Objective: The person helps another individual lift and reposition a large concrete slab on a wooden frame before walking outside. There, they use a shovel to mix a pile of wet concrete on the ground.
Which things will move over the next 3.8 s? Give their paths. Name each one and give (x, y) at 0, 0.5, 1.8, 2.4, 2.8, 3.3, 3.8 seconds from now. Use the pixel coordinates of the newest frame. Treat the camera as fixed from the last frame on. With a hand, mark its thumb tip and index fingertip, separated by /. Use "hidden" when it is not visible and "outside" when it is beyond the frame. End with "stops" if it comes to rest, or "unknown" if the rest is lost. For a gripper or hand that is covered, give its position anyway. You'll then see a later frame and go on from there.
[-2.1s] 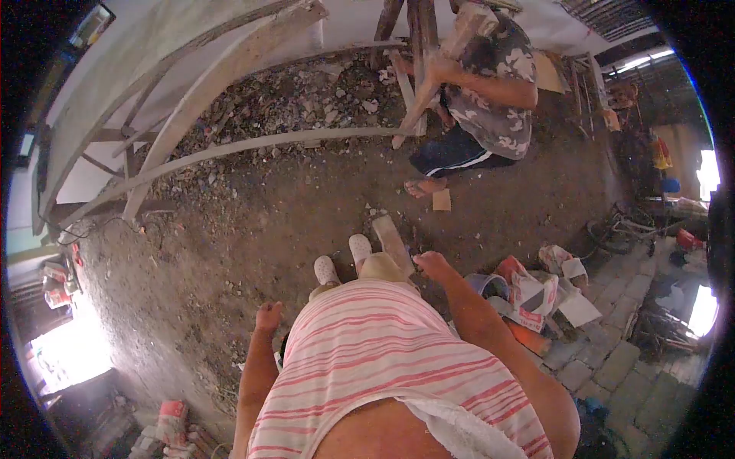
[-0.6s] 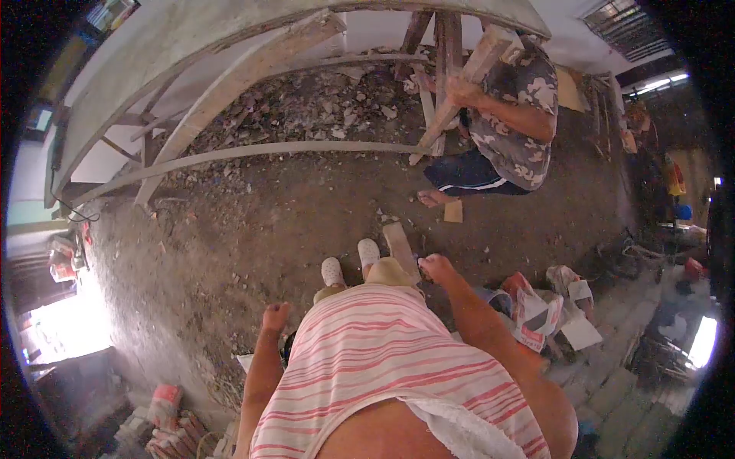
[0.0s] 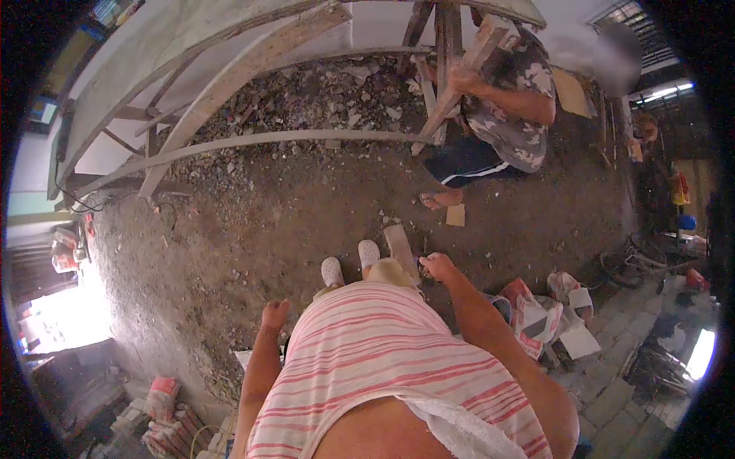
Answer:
left hand: (286, 301)/(284, 307) (152, 244)/(151, 228) (269, 295)/(269, 296) (238, 307)/(241, 308) (255, 322)/(256, 318) (298, 338)/(295, 335) (267, 315)/(269, 314)
right hand: (420, 259)/(426, 264) (490, 148)/(486, 134) (353, 263)/(361, 262) (258, 258)/(267, 258) (350, 259)/(350, 256) (361, 292)/(361, 290) (328, 270)/(336, 267)

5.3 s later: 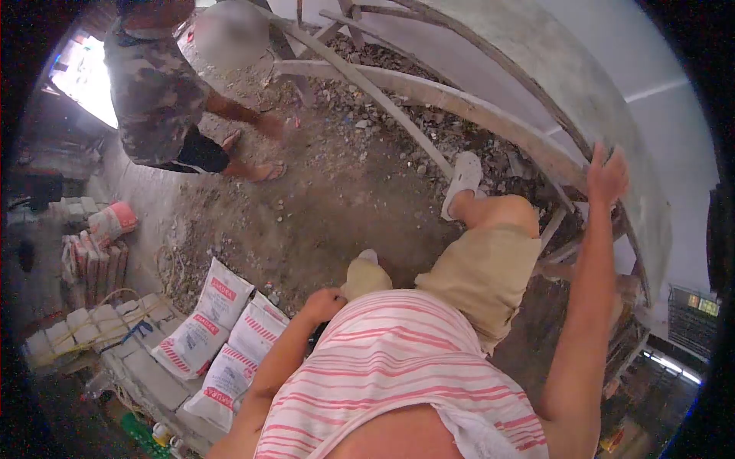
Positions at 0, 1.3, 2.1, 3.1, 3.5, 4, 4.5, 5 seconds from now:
left hand: (345, 301)/(343, 300) (296, 283)/(295, 277) (250, 286)/(274, 272) (292, 316)/(286, 301) (293, 320)/(286, 305) (309, 321)/(304, 309) (320, 320)/(310, 294) (313, 321)/(305, 308)
right hand: (597, 146)/(620, 148) (608, 151)/(629, 152) (374, 264)/(385, 259) (413, 268)/(418, 277) (411, 279)/(421, 291) (406, 275)/(413, 275) (420, 282)/(422, 288) (418, 283)/(422, 287)

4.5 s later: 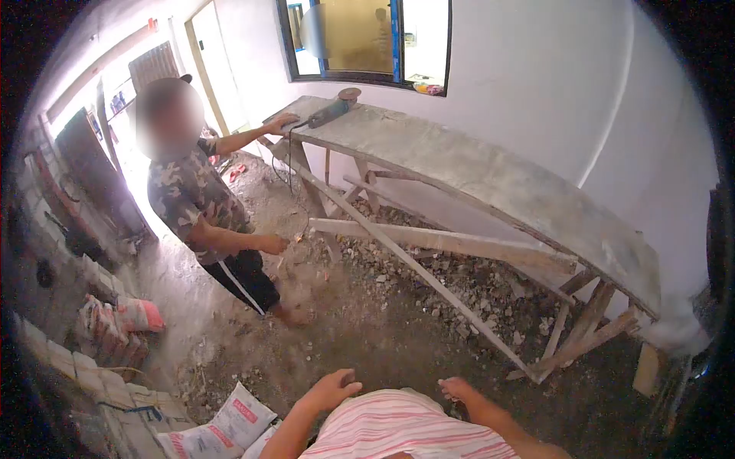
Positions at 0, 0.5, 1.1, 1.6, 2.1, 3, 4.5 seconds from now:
left hand: (358, 387)/(349, 374) (347, 410)/(339, 402) (303, 404)/(297, 397) (248, 375)/(243, 365) (265, 386)/(258, 377) (202, 365)/(203, 362) (124, 239)/(124, 243)
right hand: (439, 382)/(441, 389) (439, 393)/(443, 398) (405, 357)/(411, 360) (341, 367)/(353, 358) (358, 354)/(366, 346) (328, 365)/(339, 360) (176, 236)/(182, 238)

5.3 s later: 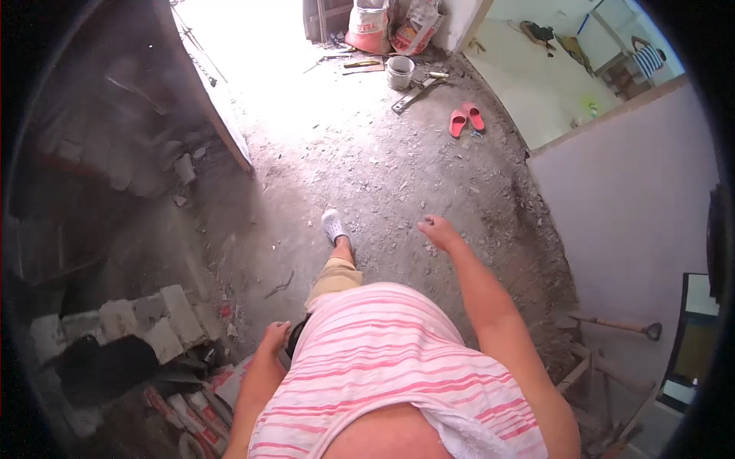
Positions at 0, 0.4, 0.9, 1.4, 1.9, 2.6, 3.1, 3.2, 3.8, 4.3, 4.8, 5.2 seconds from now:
left hand: (289, 322)/(290, 327) (262, 182)/(257, 187) (252, 168)/(249, 179) (265, 89)/(261, 96) (269, 42)/(264, 49) (246, 37)/(243, 45) (226, 25)/(222, 32) (223, 14)/(219, 21) (217, 24)/(214, 30) (221, 14)/(219, 19) outside outside/(212, 0)
right hand: (419, 226)/(427, 218) (412, 214)/(424, 217) (387, 130)/(396, 138) (382, 73)/(391, 81) (358, 55)/(364, 61) (332, 7)/(337, 11) (298, 1)/(305, 3) (294, 1)/(301, 2) outside outside outside outside

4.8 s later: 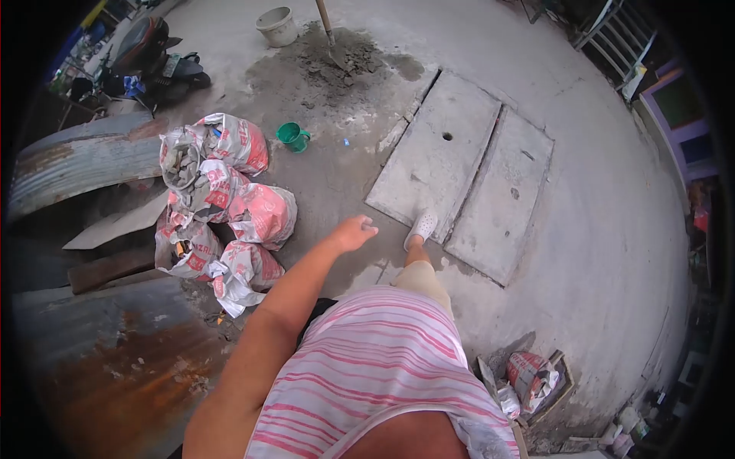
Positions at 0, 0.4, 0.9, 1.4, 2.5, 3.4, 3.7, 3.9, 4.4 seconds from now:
wooden shovel with gray D-grip: (324, 18) (324, 18) (324, 18) outside outside outside outside outside (452, 36)
left hand: (376, 231)/(367, 223) (333, 192)/(322, 203) (355, 80)/(350, 91) (349, 53)/(343, 64) (362, 51)/(359, 62) outside/(377, 3) (374, 1)/(377, 6) outside (450, 33)/(450, 35)
right hand: (445, 345)/(446, 347) (510, 138)/(515, 141) outside outside outside outside outside outside (513, 13)/(512, 12)

